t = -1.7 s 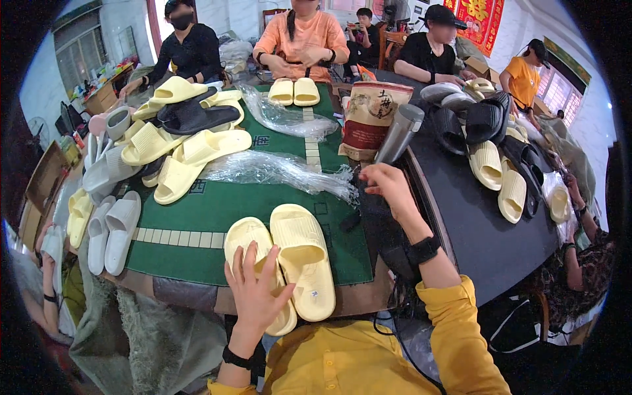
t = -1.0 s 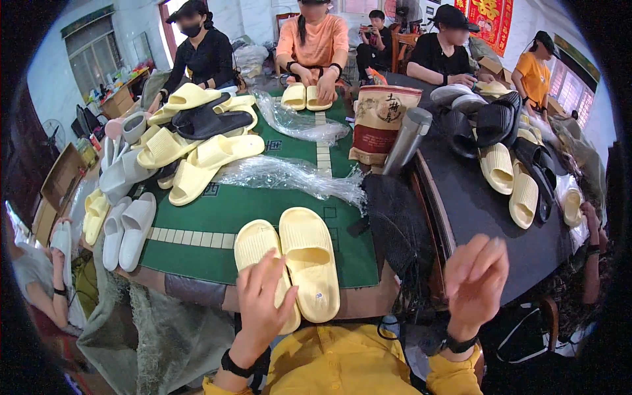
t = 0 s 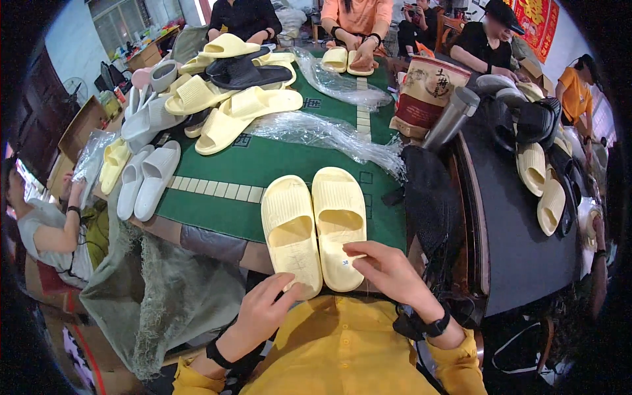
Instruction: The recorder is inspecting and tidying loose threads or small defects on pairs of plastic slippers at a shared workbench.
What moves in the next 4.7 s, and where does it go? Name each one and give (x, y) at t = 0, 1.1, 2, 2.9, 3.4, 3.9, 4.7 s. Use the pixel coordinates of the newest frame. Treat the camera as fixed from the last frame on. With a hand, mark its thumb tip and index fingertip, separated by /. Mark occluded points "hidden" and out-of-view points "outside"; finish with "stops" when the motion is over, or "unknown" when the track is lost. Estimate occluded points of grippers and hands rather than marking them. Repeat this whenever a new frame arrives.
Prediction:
pale yellow slipper with size sticker: (340, 227) (340, 226) (340, 242) stops
thin clear plastic tie: (331, 281) (277, 175) (318, 181) (294, 185) (296, 176) (299, 177) (301, 182)
left hand: (289, 299)/(298, 286) (324, 236)/(305, 223) (326, 241)/(308, 232) (303, 237)/(296, 221) (296, 186)/(297, 185) (291, 185)/(297, 178) (295, 190)/(297, 185)
right hand: (357, 263)/(350, 247) (324, 231)/(332, 224) (347, 162)/(346, 165) (297, 174)/(294, 174) (304, 176)/(298, 174) (311, 173)/(310, 168) (307, 181)/(302, 177)

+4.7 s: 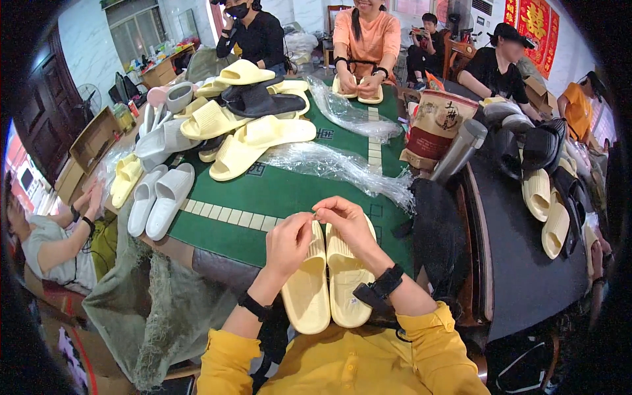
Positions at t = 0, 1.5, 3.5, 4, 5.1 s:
black slipper: (541, 148) (541, 148) (541, 148) (541, 148) (555, 191)
black slipper with size sticker: (558, 137) (558, 137) (558, 137) (558, 137) (574, 117)
right hand: (320, 213)/(315, 209) (321, 217)/(322, 215) (563, 229)/(562, 223) (555, 159)/(566, 148) (572, 229)/(567, 209)

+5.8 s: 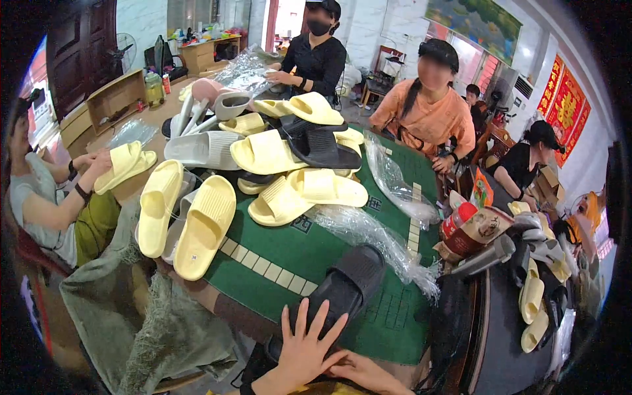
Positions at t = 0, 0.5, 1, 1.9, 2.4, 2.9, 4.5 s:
black slipper: (301, 331) (297, 330) (313, 330) (335, 330) stops
black slipper with size sticker: (348, 284) (345, 289) (371, 337) (378, 337) stops
thin clear plastic tie: hidden hidden hidden hidden (430, 288) (453, 282) hidden
left hand: (345, 354)/(347, 319) (333, 343)/(334, 324) (290, 333)/(309, 322) (342, 340)/(315, 310) (348, 341)/(331, 316) (357, 340)/(339, 315) (361, 340)/(342, 317)
right hand: (339, 361)/(335, 341) (341, 286)/(356, 256) (371, 324)/(369, 293) (416, 291)/(419, 280) (434, 296)/(439, 295) (467, 285)/(465, 285) unknown

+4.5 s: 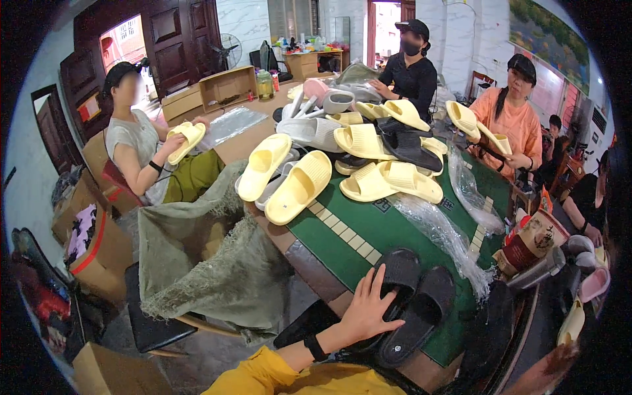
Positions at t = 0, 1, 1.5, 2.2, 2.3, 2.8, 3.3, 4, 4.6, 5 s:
thin clear plastic tie: hidden (386, 345) (352, 315) (369, 332) (370, 334) (367, 335) (364, 335) (405, 305) hidden hidden
left hand: (404, 319)/(394, 292) (382, 341)/(390, 338) (334, 280)/(341, 275) (368, 324)/(370, 323) (370, 327)/(373, 326) (368, 329)/(371, 326) (359, 331)/(365, 326) (395, 308)/(394, 290) (416, 313)/(399, 295) (418, 303)/(399, 300)

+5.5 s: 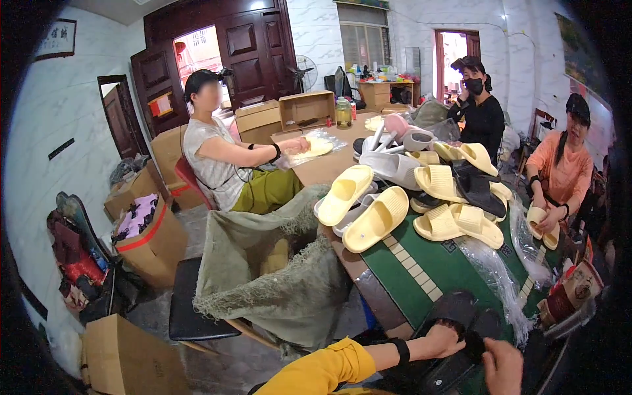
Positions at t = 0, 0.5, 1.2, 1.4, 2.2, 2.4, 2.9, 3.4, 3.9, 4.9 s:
black slipper: (439, 326) (437, 334) (426, 335) (426, 334) (428, 338) (419, 351) stops
thin clear plastic tie: hidden hidden (485, 316) (476, 314) (477, 308) (486, 311) (474, 304) (473, 304) (472, 306) (475, 310)
left hand: (463, 345)/(443, 345) (453, 358)/(435, 351) (448, 352)/(429, 348) (447, 350)/(435, 340) (449, 360)/(435, 347) (446, 363)/(450, 345) (472, 307)/(474, 304) (471, 303)/(470, 305) (471, 304)/(469, 305) (474, 311)/(471, 311)
right hand: (492, 353)/(490, 341) (488, 322)/(487, 323) (508, 314)/(504, 312) (482, 311)/(484, 311) (486, 300)/(485, 299) (494, 300)/(494, 300) (479, 306)/(479, 303) (478, 309)/(479, 305) (475, 311)/(476, 307) (476, 314)/(479, 312)

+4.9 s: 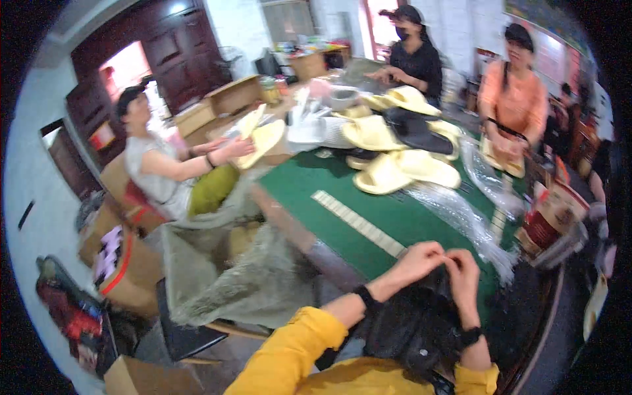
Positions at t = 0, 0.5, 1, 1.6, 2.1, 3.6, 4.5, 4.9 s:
black slipper: (393, 321) (393, 321) (391, 301) (281, 171) hidden (266, 187) stops
black slipper with size sticker: (430, 331) (430, 331) (435, 321) (279, 184) (292, 191) stops
pale yellow ribbed slipper: hidden hidden hidden hidden hidden (416, 303) (386, 291) (350, 261)
pale yellow ribbed slipper: hidden hidden hidden hidden hidden (482, 298) (456, 296) (445, 309)
left hand: (444, 257)/(441, 257) (438, 286)/(439, 273) (424, 331)/(423, 310) (263, 184)/(268, 176) (302, 219)/(310, 206) (379, 280)/(395, 261) (385, 317)/(406, 290) (347, 273)/(353, 251)
right hand: (447, 261)/(449, 258) (461, 251)/(462, 250) (474, 252)/(477, 245) (556, 362)/(561, 350) unknown

